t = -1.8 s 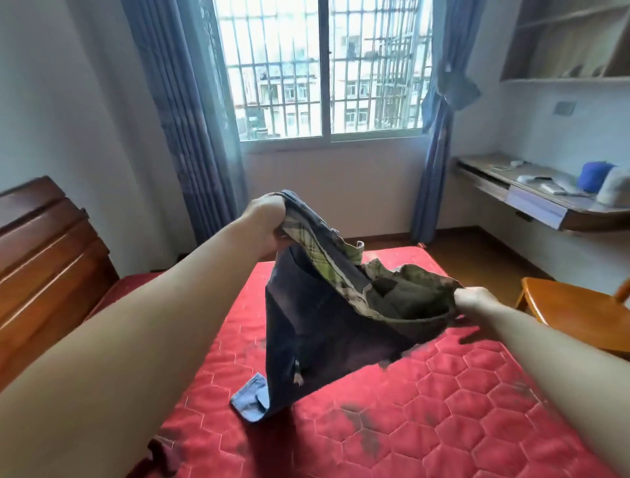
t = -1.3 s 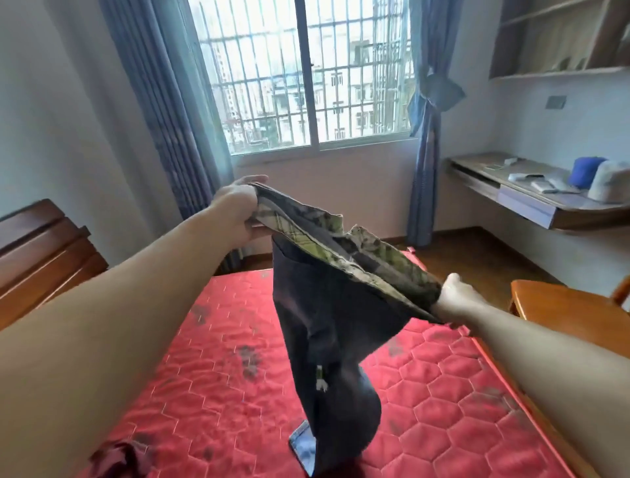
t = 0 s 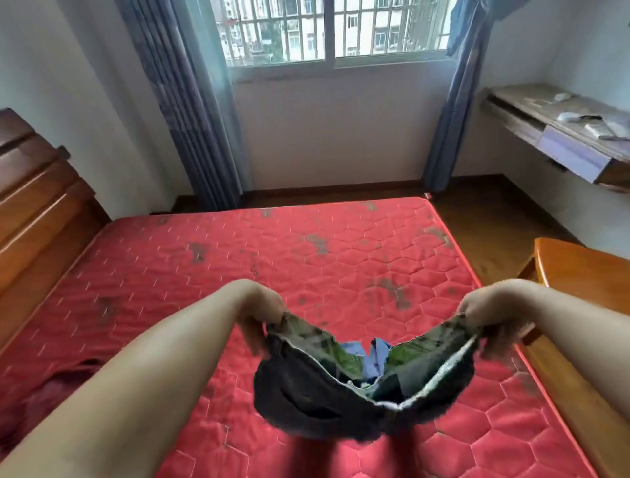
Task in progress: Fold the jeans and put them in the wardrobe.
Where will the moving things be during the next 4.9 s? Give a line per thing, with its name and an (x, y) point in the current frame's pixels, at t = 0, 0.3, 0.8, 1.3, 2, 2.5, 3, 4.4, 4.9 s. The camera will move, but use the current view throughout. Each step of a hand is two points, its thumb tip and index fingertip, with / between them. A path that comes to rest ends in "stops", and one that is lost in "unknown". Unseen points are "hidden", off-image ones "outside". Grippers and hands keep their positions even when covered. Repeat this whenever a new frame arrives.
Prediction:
blue jeans: (362, 389) (345, 236) (354, 124) (346, 351) (359, 405) (356, 396) (347, 387) (304, 367) (302, 341)
left hand: (270, 335)/(278, 350) (273, 144)/(302, 118) (228, 59)/(253, 35) (290, 415)/(291, 405) (315, 469)/(309, 465) (301, 376)/(295, 369) (271, 356)/(271, 363) (259, 330)/(255, 327) (265, 335)/(258, 328)
right hand: (485, 333)/(471, 348) (429, 156)/(412, 146) (501, 31)/(487, 23) (406, 396)/(395, 386) outside/(408, 467) (317, 399)/(317, 389) (304, 383)/(304, 366) (277, 333)/(286, 325) (281, 281)/(286, 281)

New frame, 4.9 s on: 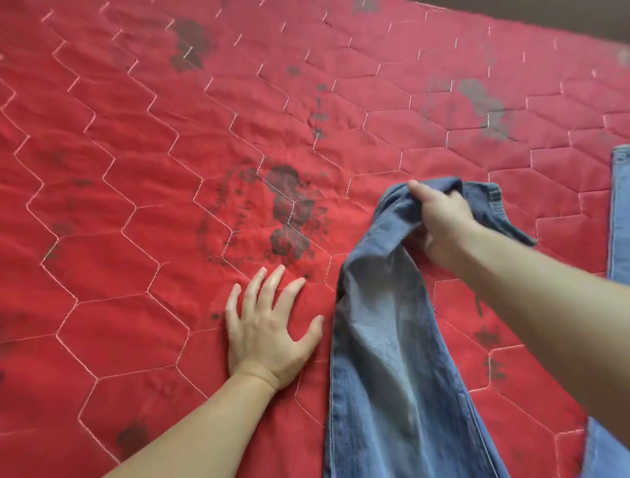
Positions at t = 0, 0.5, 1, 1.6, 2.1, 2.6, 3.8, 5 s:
blue jeans: (399, 345) (385, 306) (392, 301) (391, 294) (392, 296) outside outside outside
left hand: (318, 316)/(301, 284) (314, 322)/(302, 285) (314, 323)/(302, 285) (313, 322)/(302, 284) (312, 319)/(302, 282) (311, 310)/(298, 275) outside outside
right hand: (400, 180)/(407, 186) (340, 196)/(371, 185) (404, 162)/(413, 166) (310, 172)/(338, 147) (311, 161)/(339, 129) (348, 415)/(361, 345) outside outside

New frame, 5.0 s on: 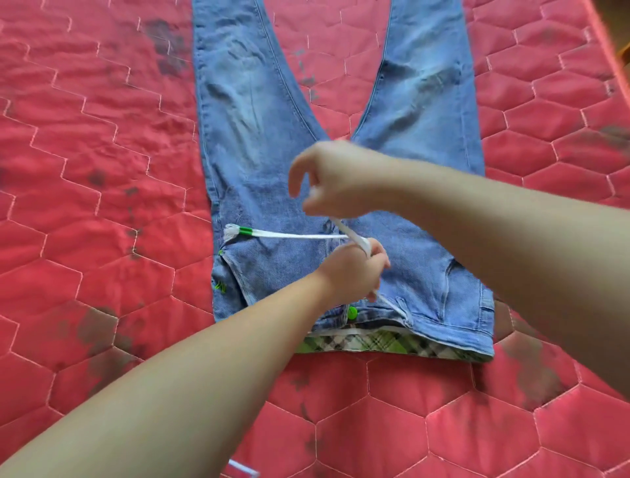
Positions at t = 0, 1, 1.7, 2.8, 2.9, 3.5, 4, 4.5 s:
blue jeans: (345, 222) (342, 190) (349, 203) (355, 154) (347, 159) (346, 162) (350, 211) (352, 296)
left hand: (378, 258)/(387, 268) (324, 241)/(313, 222) (296, 353)/(324, 328) (296, 150)/(299, 114) (326, 202)/(317, 167) (301, 263)/(314, 212) (284, 284)/(319, 265) (235, 309)/(239, 304)
right hand: (305, 199)/(289, 197) (363, 269)/(366, 258) (423, 358)/(393, 330) (413, 147)/(409, 109) (372, 196)/(377, 157) (380, 261)/(374, 223) (391, 285)/(373, 270) (416, 291)/(429, 290)

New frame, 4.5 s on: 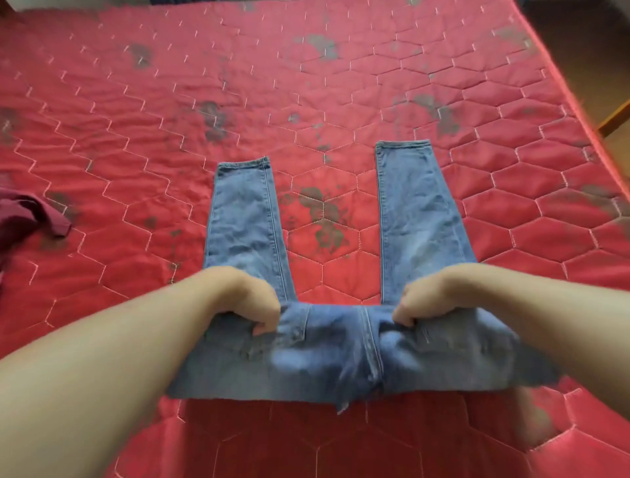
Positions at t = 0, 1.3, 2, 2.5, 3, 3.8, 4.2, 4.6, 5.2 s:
blue jeans: (349, 325) (338, 268) (319, 262) (325, 266) (322, 268) (253, 265) (247, 283) stops
left hand: (253, 331)/(257, 328) (274, 335)/(301, 304) (245, 239)/(246, 216) (284, 278)/(266, 246) (388, 288)/(371, 262) (221, 283)/(250, 292) (195, 310)/(195, 308) (213, 322)/(210, 316) (220, 325)/(217, 326)
right hand: (405, 324)/(415, 324) (405, 321)/(378, 308) (362, 211)/(357, 192) (385, 258)/(392, 240) (439, 255)/(451, 259) (209, 338)/(212, 302) (235, 316)/(234, 281) (231, 304)/(238, 277) (240, 253)/(245, 224)

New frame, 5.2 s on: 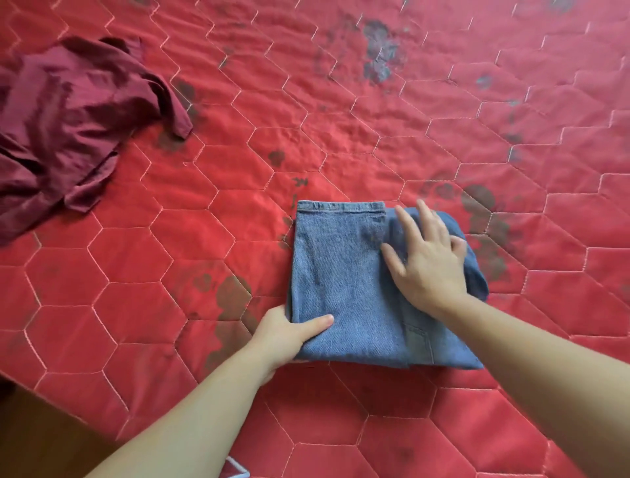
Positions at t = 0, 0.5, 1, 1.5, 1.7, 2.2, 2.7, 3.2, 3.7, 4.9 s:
blue jeans: (382, 284) (374, 291) (401, 301) hidden hidden hidden hidden hidden hidden hidden
left hand: (338, 324)/(322, 312) (338, 272)/(314, 293) (356, 272)/(344, 291) unknown
right hand: (382, 245)/(396, 209) (417, 264)/(422, 287) (468, 267)/(453, 289) unknown

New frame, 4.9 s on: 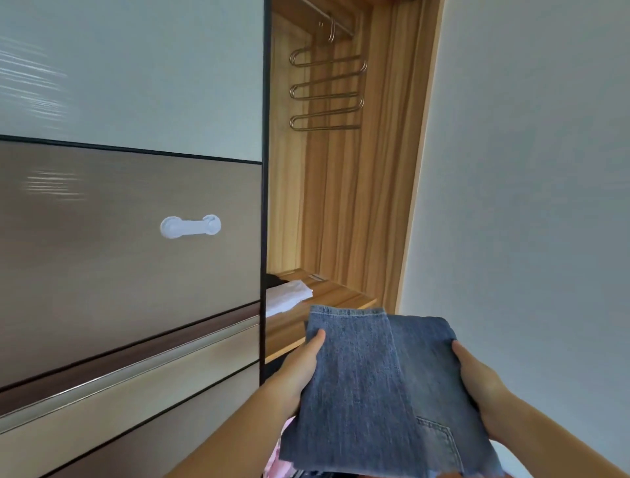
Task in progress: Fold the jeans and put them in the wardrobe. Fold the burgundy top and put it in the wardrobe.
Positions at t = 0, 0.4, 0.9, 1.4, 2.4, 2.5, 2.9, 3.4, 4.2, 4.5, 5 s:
blue jeans: (386, 394) (387, 328) (352, 301) (309, 281) (273, 286) (272, 286) (272, 286) (272, 286) hidden hidden hidden
left hand: (329, 329)/(335, 346) (364, 300)/(359, 304) (328, 285)/(326, 290) (282, 271)/(280, 274) (261, 277)/(250, 270) (274, 276)/(264, 268) (316, 284)/(314, 266) (358, 297)/(359, 277) outside unknown
right hand: (448, 338)/(430, 363) (424, 292)/(414, 300) (367, 271)/(362, 281) (322, 256)/(318, 264) (285, 269)/(288, 269) (289, 267)/(292, 262) (332, 276)/(337, 266) (398, 299)/(409, 281) unknown

